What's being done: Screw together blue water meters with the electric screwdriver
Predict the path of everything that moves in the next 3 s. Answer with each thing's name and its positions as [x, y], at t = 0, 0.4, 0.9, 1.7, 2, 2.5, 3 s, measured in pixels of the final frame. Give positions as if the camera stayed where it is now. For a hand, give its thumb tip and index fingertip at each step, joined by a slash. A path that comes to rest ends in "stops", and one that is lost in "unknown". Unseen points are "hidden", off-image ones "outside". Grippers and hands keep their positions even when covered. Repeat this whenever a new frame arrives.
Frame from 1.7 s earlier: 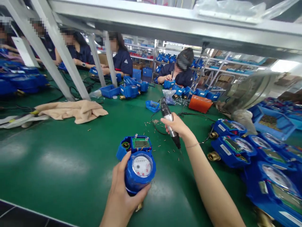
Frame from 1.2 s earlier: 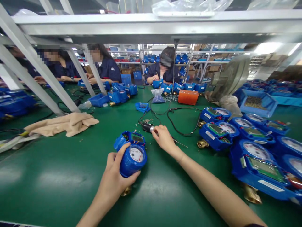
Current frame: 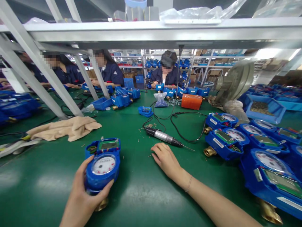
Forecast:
blue water meter with exposed circuit board: [103, 165] [82, 153] [55, 137] [58, 139] stops
blue water meter with display cover: [121, 101] [121, 101] [121, 101] [123, 100] [121, 100] [119, 114] [105, 148]
right hand: [154, 153]/[151, 151] [164, 142]/[161, 139] [160, 145]/[157, 140] [134, 144]/[133, 139] [135, 142]/[133, 139] [104, 184]/[96, 172] [129, 151]/[128, 142]

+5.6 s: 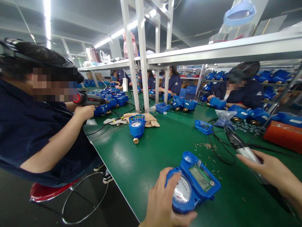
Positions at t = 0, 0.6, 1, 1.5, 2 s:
black and silver electric screwdriver: hidden [245, 137] [230, 141] [239, 145] outside
left hand: [189, 213]/[180, 174] [188, 211]/[179, 175] [186, 204]/[177, 176] [187, 202]/[176, 176] [188, 203]/[176, 176]

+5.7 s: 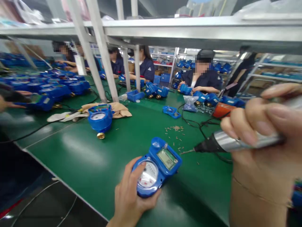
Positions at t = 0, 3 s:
black and silver electric screwdriver: [264, 131] [197, 148]
blue water meter with display cover: [157, 168] [170, 182]
left hand: [156, 183]/[146, 165] [158, 189]/[165, 186]

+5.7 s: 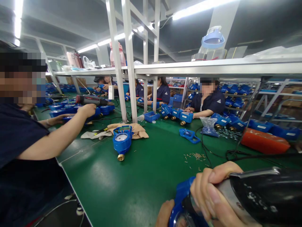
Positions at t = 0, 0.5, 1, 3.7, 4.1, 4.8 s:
black and silver electric screwdriver: hidden [242, 192] [241, 194] [236, 198] outside [221, 172]
blue water meter with display cover: hidden hidden hidden [181, 211] [190, 215] [184, 209]

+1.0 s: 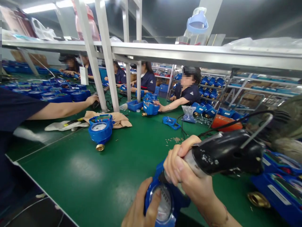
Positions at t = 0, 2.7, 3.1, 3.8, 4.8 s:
black and silver electric screwdriver: [203, 161] [198, 164] [243, 163] [194, 149] [202, 162]
blue water meter with display cover: hidden [158, 183] [165, 185] [161, 181] [159, 173]
right hand: [173, 154]/[182, 155] [169, 168]/[176, 167] [214, 161]/[217, 149] [192, 151]/[194, 148] [173, 170]/[173, 155]

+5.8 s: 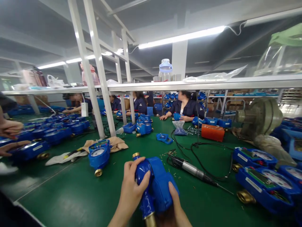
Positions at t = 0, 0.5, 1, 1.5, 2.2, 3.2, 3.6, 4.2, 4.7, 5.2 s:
blue water meter with display cover: [155, 186] [153, 195] [154, 196] [156, 196] [156, 195] [153, 194] [154, 196] [157, 193] stops
left hand: [147, 171]/[143, 160] [163, 171]/[161, 165] [168, 177]/[166, 172] [167, 169]/[166, 164] [166, 172]/[165, 166] [162, 170]/[160, 164] [165, 172]/[165, 165] [159, 204]/[158, 178] [158, 192]/[159, 178] [160, 191]/[161, 180]
right hand: [170, 182]/[155, 187] [171, 196]/[145, 202] [162, 216]/[168, 207] [159, 219]/[171, 207] [160, 223]/[171, 206] [157, 225]/[169, 198] outside/[168, 197] outside/[168, 198] outside/[168, 199] outside/[167, 197]

